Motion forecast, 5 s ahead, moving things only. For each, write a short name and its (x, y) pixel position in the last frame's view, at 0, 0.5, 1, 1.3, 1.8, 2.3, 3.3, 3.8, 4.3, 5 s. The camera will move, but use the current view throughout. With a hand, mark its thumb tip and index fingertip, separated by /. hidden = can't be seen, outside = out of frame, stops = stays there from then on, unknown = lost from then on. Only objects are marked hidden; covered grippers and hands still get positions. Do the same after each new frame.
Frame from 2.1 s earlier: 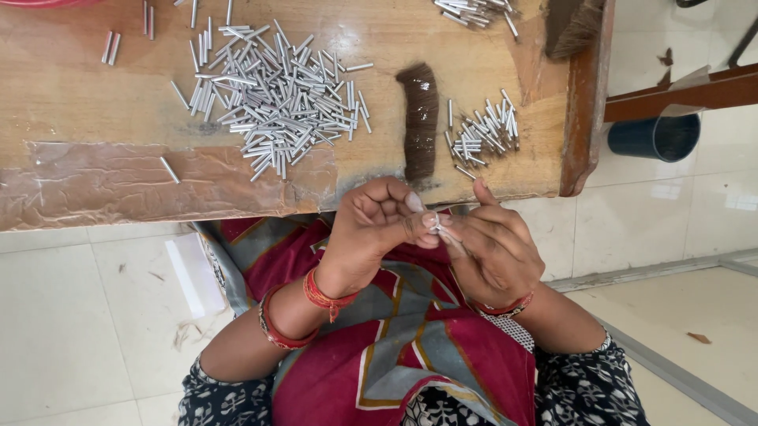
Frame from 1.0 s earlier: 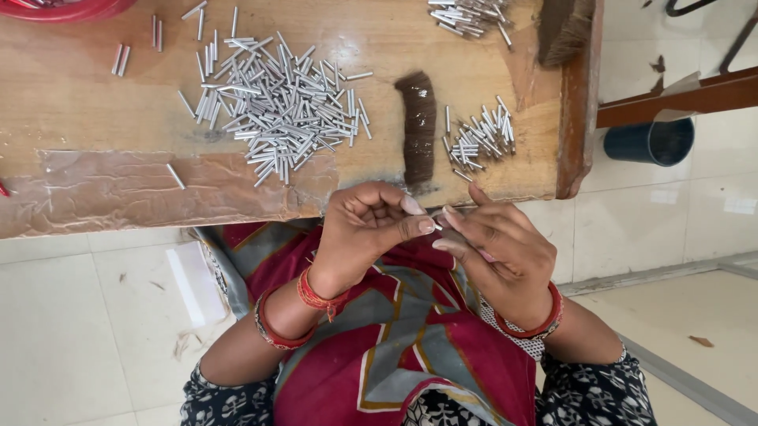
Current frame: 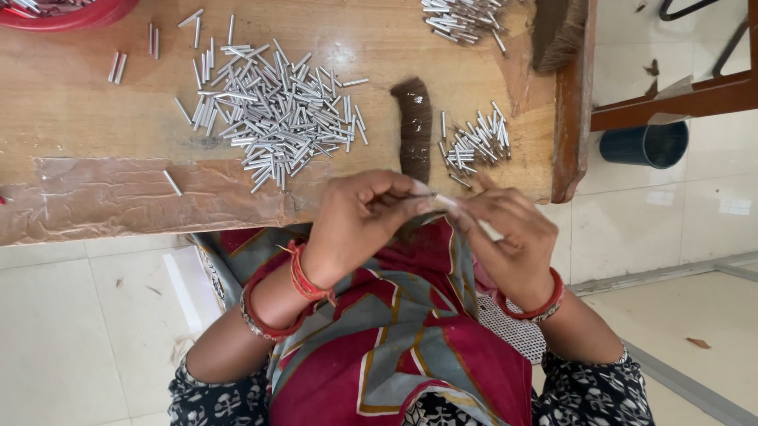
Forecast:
small silver metal tube: (354, 82) (354, 82) (354, 82) (354, 82) (354, 82) (354, 82) (354, 82) (393, 95) (434, 237) (436, 233)
small tuft of brown bristles: hidden hidden hidden hidden (416, 210) (421, 221) (428, 222) (434, 223) (443, 238) (429, 227)
left hand: (420, 204)/(415, 194) (419, 186)/(420, 179) (416, 193)/(416, 177) (422, 198)/(416, 175) (413, 182)/(401, 173) (413, 230)/(408, 220) (369, 136)/(374, 133) (359, 109)/(380, 83) (420, 224)/(420, 213) (418, 226)/(411, 213)
right hand: (461, 214)/(458, 198) (462, 214)/(430, 198) (442, 218)/(433, 204) (443, 216)/(433, 209) (441, 221)/(426, 207) (434, 232)/(431, 221) (455, 227)/(447, 215) (461, 226)/(450, 215) (454, 245)/(452, 236) (445, 232)/(440, 218)

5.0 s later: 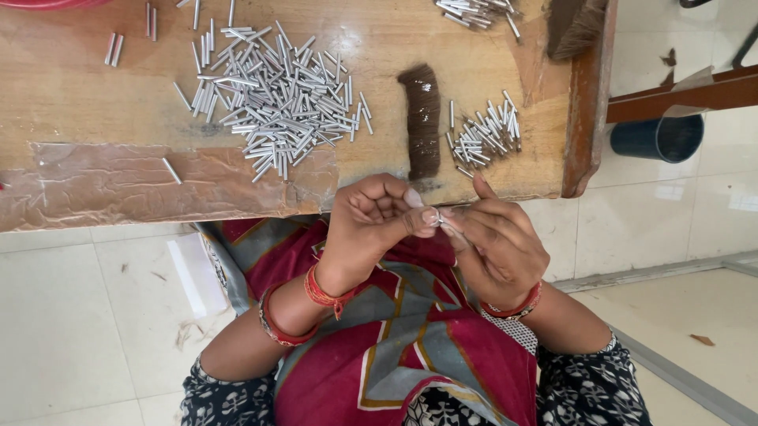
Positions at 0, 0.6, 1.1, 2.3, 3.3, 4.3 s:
left hand: (424, 216)/(418, 203) (427, 222)/(420, 212) (428, 223)/(421, 216) (423, 169)/(425, 161) (419, 171)/(418, 157) (415, 224)/(412, 217)
right hand: (452, 223)/(448, 208) (445, 230)/(447, 199) (455, 236)/(452, 210) (469, 202)/(439, 187) (438, 208)/(437, 200) (438, 229)/(436, 212)

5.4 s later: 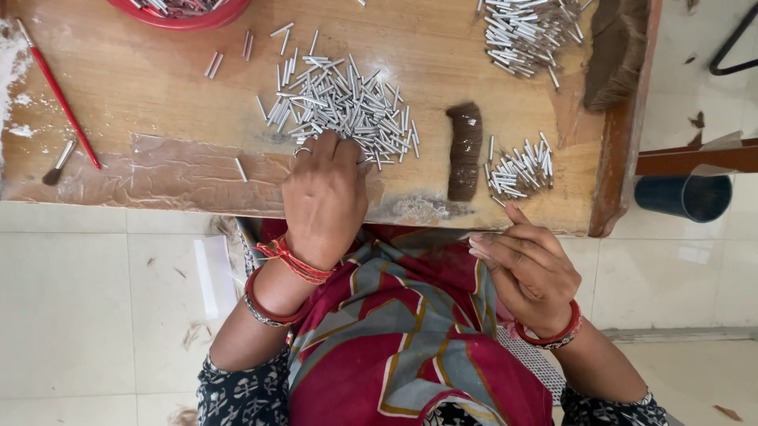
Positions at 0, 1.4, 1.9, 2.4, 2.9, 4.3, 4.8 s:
left hand: (359, 168)/(353, 162) (452, 236)/(446, 225) (454, 247)/(448, 235) (452, 246)/(447, 237) (457, 246)/(451, 238) (455, 205)/(454, 188) (451, 201)/(443, 189)
right hand: (484, 249)/(479, 236) (479, 250)/(477, 236) (476, 263)/(483, 226) (482, 264)/(481, 242) (480, 255)/(474, 238) (470, 228)/(465, 219) (472, 235)/(461, 220)

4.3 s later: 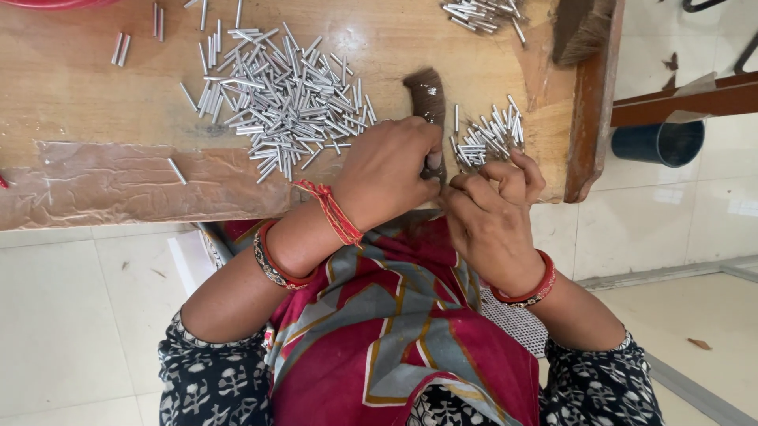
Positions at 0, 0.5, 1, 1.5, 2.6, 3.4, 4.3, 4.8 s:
small silver metal tube: hidden hidden hidden hidden hidden (450, 234) (438, 221) (444, 224)
small tuft of brown bristles: hidden (428, 199) (426, 211) (433, 211) (444, 214) (457, 234) (433, 215) (439, 214)
left hand: (430, 180)/(426, 161) (423, 176)/(413, 164) (418, 217)/(409, 200) (430, 221)/(427, 225) (355, 135)/(361, 116) (437, 222)/(432, 214) (418, 211)/(413, 197) (427, 221)/(419, 206)
right hand: (447, 203)/(441, 194) (450, 210)/(437, 195) (441, 222)/(438, 211) (442, 235)/(441, 207) (461, 219)/(457, 208) (461, 239)/(464, 229) (452, 225)/(444, 210) (460, 234)/(452, 215)

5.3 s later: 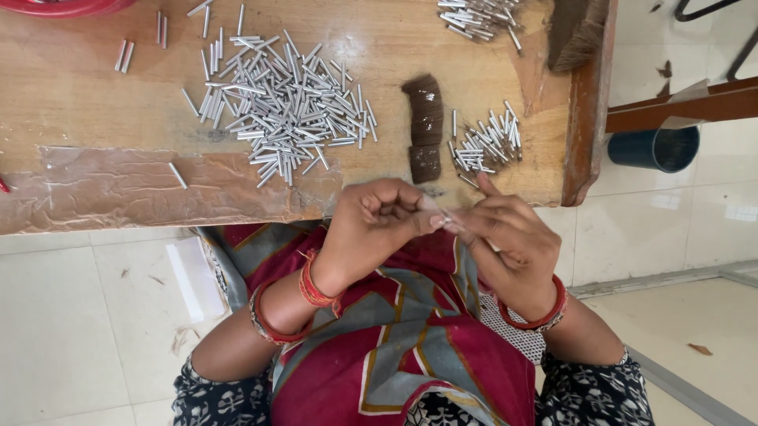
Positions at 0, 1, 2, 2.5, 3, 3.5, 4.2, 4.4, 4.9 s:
small tuft of brown bristles: hidden hidden (422, 206) (430, 216) (434, 220) (433, 222) (452, 236) (451, 238) (435, 217)
left hand: (432, 220)/(421, 214) (428, 185)/(429, 160) (401, 188)/(388, 172) (421, 227)/(419, 221) (429, 235)/(428, 233) (346, 145)/(342, 142) (427, 225)/(426, 212) (429, 228)/(426, 216) (421, 214)/(415, 199)
right hand: (460, 228)/(453, 212) (445, 210)/(443, 200) (444, 220)/(433, 204) (444, 230)/(440, 221) (449, 239)/(439, 222) (453, 230)/(445, 220) (459, 240)/(458, 229) (454, 240)/(457, 231) (451, 224)/(447, 212)

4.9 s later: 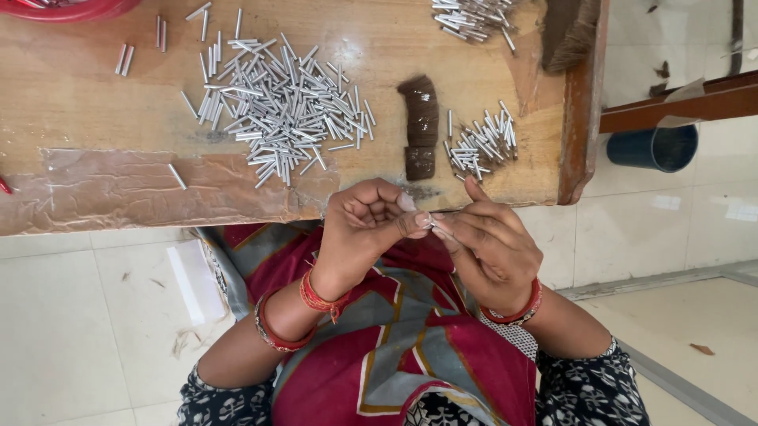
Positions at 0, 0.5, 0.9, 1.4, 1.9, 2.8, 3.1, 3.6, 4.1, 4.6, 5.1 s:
small tuft of brown bristles: hidden hidden hidden hidden hidden hidden hidden (414, 208) (421, 220) (420, 224) (428, 226)
left hand: (415, 217)/(409, 203) (419, 225)/(415, 213) (420, 229)/(415, 216) (421, 235)/(414, 226) (416, 170)/(415, 157) (419, 188)/(417, 174) (424, 188)/(421, 163) (401, 188)/(387, 177) (415, 232)/(407, 221) (417, 238)/(421, 234) (346, 155)/(338, 156)
right hand: (444, 227)/(441, 215) (446, 235)/(438, 214) (447, 241)/(439, 221) (452, 247)/(442, 228) (481, 198)/(459, 184) (441, 212)/(433, 204) (438, 217)/(430, 210) (436, 219)/(425, 207) (437, 230)/(431, 224) (435, 241)/(427, 221) (451, 230)/(442, 217)

